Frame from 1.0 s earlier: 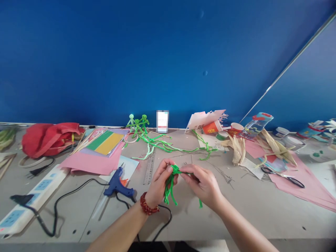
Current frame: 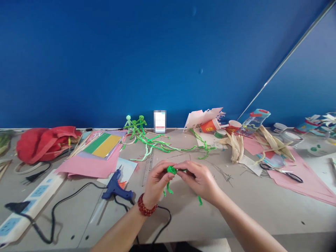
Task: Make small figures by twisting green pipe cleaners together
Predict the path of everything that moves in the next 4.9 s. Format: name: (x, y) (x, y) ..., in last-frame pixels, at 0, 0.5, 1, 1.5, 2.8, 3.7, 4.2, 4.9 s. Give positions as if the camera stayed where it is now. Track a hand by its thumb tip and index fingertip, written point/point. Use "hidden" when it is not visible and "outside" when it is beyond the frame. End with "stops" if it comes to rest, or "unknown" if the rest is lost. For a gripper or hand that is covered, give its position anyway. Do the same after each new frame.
green pipe cleaner figure: (171, 173) (173, 174) (174, 176) (178, 181) (174, 177) (172, 172) (173, 170) (176, 179)
left hand: (173, 173)/(176, 167) (175, 175)/(181, 168) (174, 177)/(176, 158) (176, 179)/(179, 159) (173, 178)/(174, 171) (170, 175)/(175, 164) (173, 172)/(174, 166) (174, 184)/(177, 173)
right hand: (180, 172)/(174, 170) (184, 174)/(177, 169) (181, 171)/(179, 170) (181, 177)/(178, 179) (182, 173)/(183, 178) (178, 171)/(177, 171) (179, 174)/(178, 178) (186, 176)/(183, 179)

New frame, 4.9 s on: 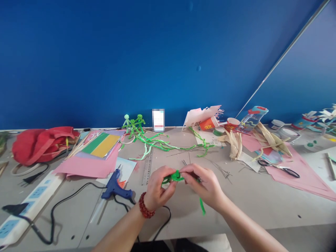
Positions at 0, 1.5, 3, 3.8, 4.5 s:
left hand: (173, 182)/(176, 172) (175, 181)/(177, 174) (174, 173)/(173, 170) (173, 173)/(173, 169) (169, 176)/(176, 173)
right hand: (185, 174)/(182, 177) (185, 175)/(182, 177) (185, 169)/(184, 174) (186, 170)/(184, 175) (176, 178)/(182, 175)

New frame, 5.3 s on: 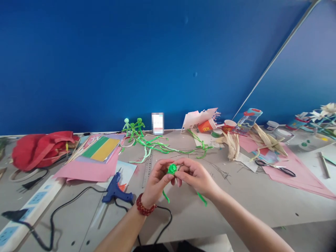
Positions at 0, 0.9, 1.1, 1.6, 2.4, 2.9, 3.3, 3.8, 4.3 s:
green pipe cleaner figure: (172, 172) (172, 176) (171, 176) (169, 176) (173, 171) (172, 174) (171, 175) (169, 178) (171, 181)
left hand: (172, 176)/(174, 163) (171, 176)/(173, 169) (169, 173)/(173, 169) (167, 175)/(173, 156) (174, 172)/(177, 172) (172, 172)/(176, 177) (170, 173)/(173, 185) (170, 177)/(168, 191) (169, 179)/(172, 191)
right hand: (174, 173)/(172, 168) (177, 174)/(179, 175) (178, 173)/(178, 174) (174, 178)/(166, 172) (178, 174)/(172, 166) (176, 172)/(172, 169) (177, 174)/(170, 171) (175, 179)/(167, 173) (178, 180)/(170, 175)

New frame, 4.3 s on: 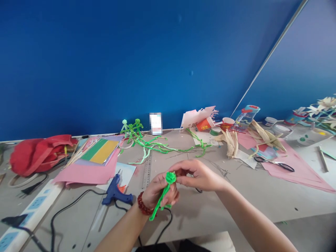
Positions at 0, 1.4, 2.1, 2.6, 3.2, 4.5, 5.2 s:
green pipe cleaner figure: (170, 181) (169, 172) (179, 180) (171, 177) (173, 174) stops
left hand: (168, 179)/(171, 191) (168, 172)/(169, 168) (178, 176)/(177, 175) (175, 171)/(176, 169) (173, 171)/(173, 165) (170, 173)/(172, 168) (170, 171)/(173, 169)
right hand: (177, 180)/(168, 174) (180, 172)/(176, 170) (183, 170)/(182, 168) (182, 173)/(176, 179) (183, 184)/(173, 180) (185, 176)/(176, 177) (182, 174)/(178, 175)

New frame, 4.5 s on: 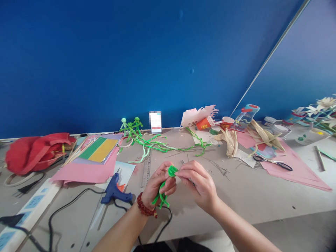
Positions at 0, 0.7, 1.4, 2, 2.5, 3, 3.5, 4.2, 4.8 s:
left hand: (170, 172)/(172, 167) (170, 170)/(172, 168) (173, 170)/(174, 167) (171, 172)/(174, 159) (172, 173)/(176, 164) (171, 170)/(174, 166) (173, 173)/(176, 168) (174, 173)/(174, 171) (173, 173)/(171, 174)
right hand: (185, 175)/(176, 176) (182, 173)/(178, 175) (186, 170)/(184, 175) (183, 172)/(180, 174) (184, 174)/(182, 178) (182, 174)/(181, 176) (179, 173)/(181, 173) (178, 172)/(174, 171) (178, 172)/(174, 171)

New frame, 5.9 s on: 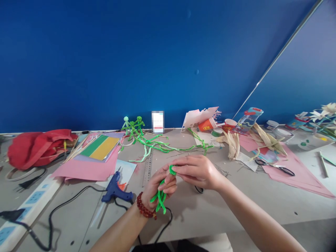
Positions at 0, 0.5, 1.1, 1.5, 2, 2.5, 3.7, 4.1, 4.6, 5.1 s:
green pipe cleaner figure: (170, 175) (170, 175) (172, 176) (172, 177) (173, 176) (176, 171) stops
left hand: (172, 172)/(168, 173) (173, 173)/(171, 172) (173, 173)/(174, 170) (172, 174)/(175, 168) (172, 172)/(175, 167) (171, 176)/(172, 172) (172, 175)/(171, 165) (174, 176)/(174, 166) stops
right hand: (182, 175)/(172, 173) (179, 176)/(172, 173) (178, 179)/(173, 170) (179, 179)/(172, 172) (179, 180)/(173, 169) (177, 181)/(175, 162) (180, 175)/(177, 166) (182, 172)/(178, 167) (181, 172)/(178, 167) (178, 173)/(177, 168)

